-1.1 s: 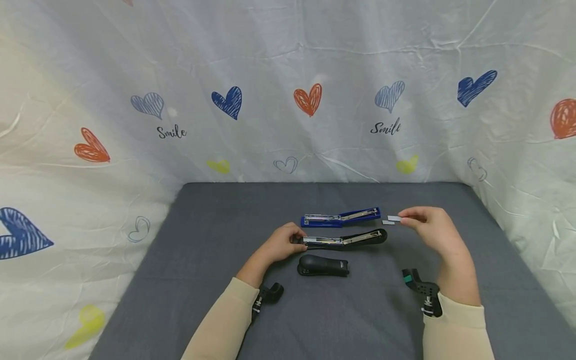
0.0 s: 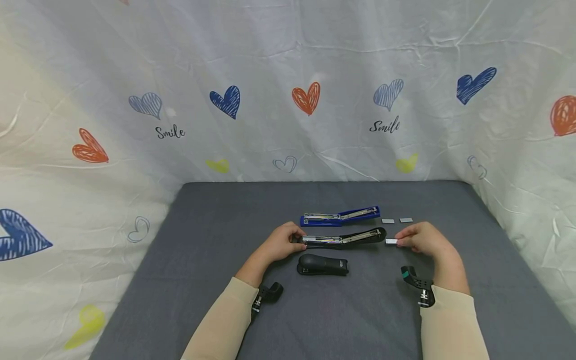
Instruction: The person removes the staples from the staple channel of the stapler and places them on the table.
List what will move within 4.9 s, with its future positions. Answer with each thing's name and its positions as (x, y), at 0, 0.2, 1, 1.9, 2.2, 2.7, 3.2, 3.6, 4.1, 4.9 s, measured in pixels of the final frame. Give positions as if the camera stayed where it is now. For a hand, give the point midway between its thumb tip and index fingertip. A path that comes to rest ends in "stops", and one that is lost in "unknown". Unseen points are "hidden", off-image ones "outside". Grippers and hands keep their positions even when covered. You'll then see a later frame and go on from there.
right hand: (395, 243) (392, 243) (399, 234) (386, 213) (371, 214) (348, 220) (326, 231) (317, 238) (316, 242) (310, 236)

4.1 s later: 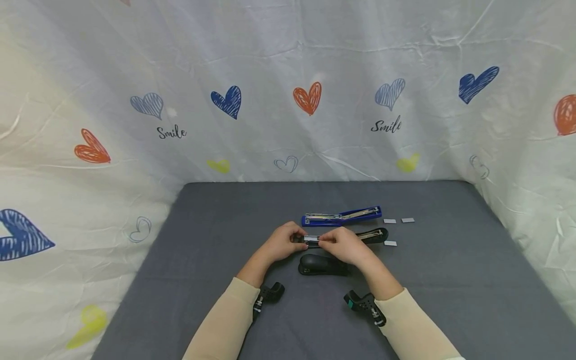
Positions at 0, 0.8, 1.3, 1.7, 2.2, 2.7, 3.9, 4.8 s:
silver staple strip: (311, 238) (309, 237) (308, 237) (309, 235) (314, 229) (328, 221) (385, 209) (406, 230)
right hand: (317, 242) (312, 236) (309, 234) (310, 234) (319, 228) (332, 222) (391, 207) (412, 231)

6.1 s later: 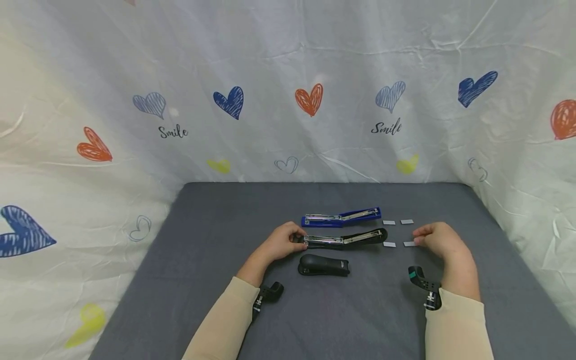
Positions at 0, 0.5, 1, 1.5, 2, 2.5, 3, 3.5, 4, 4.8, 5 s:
black stapler: (323, 266) (323, 266) (323, 266) (321, 267) (303, 265) (304, 264) (322, 266) (329, 268) (333, 267) (338, 268) (338, 268)
left hand: (305, 241) (300, 243) (300, 266) (303, 269) stops
right hand: (414, 239) (392, 227) (358, 231) (317, 253) (301, 266) (302, 261) (321, 250) (348, 251) (364, 253) (382, 262) (377, 257)

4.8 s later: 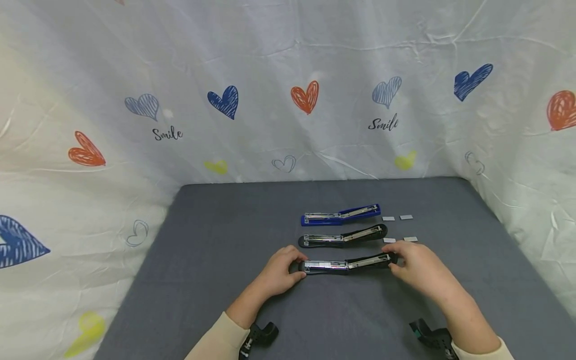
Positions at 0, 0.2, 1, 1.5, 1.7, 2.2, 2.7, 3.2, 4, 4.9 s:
silver staple strip: (325, 264) (325, 264) (325, 264) (325, 264) (325, 264) (324, 263) (322, 262) (324, 261) (342, 248) (385, 242)
right hand: (383, 259) (378, 254) (346, 242) (329, 256) (329, 263) (328, 268) (322, 260) (326, 259) (344, 247) (387, 243)

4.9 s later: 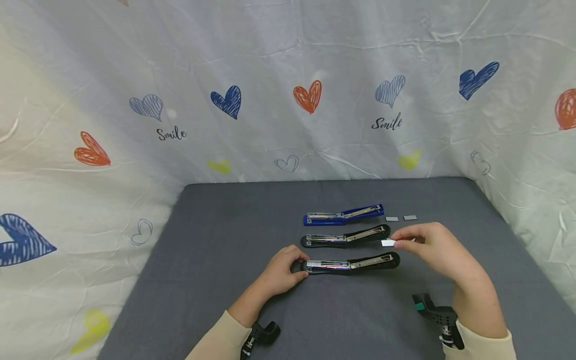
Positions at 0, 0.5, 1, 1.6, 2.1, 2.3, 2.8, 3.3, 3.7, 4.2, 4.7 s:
silver staple strip: (388, 242) (404, 246) (408, 257) (399, 265) stops
right hand: (390, 244) (406, 246) (410, 257) (403, 264) (407, 258) (408, 250) (395, 233) (361, 234) (329, 253) (320, 269) (315, 262)

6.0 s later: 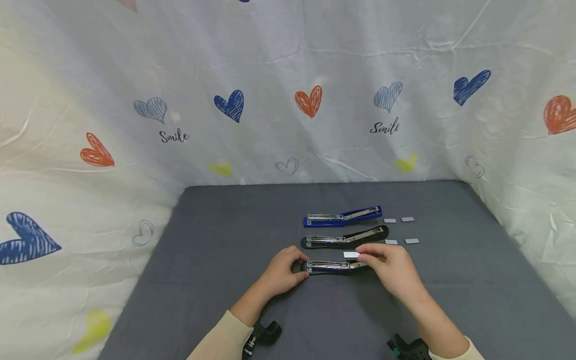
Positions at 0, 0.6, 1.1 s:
silver staple strip: (351, 254) (400, 253) hidden
right hand: (356, 254) (405, 253) unknown

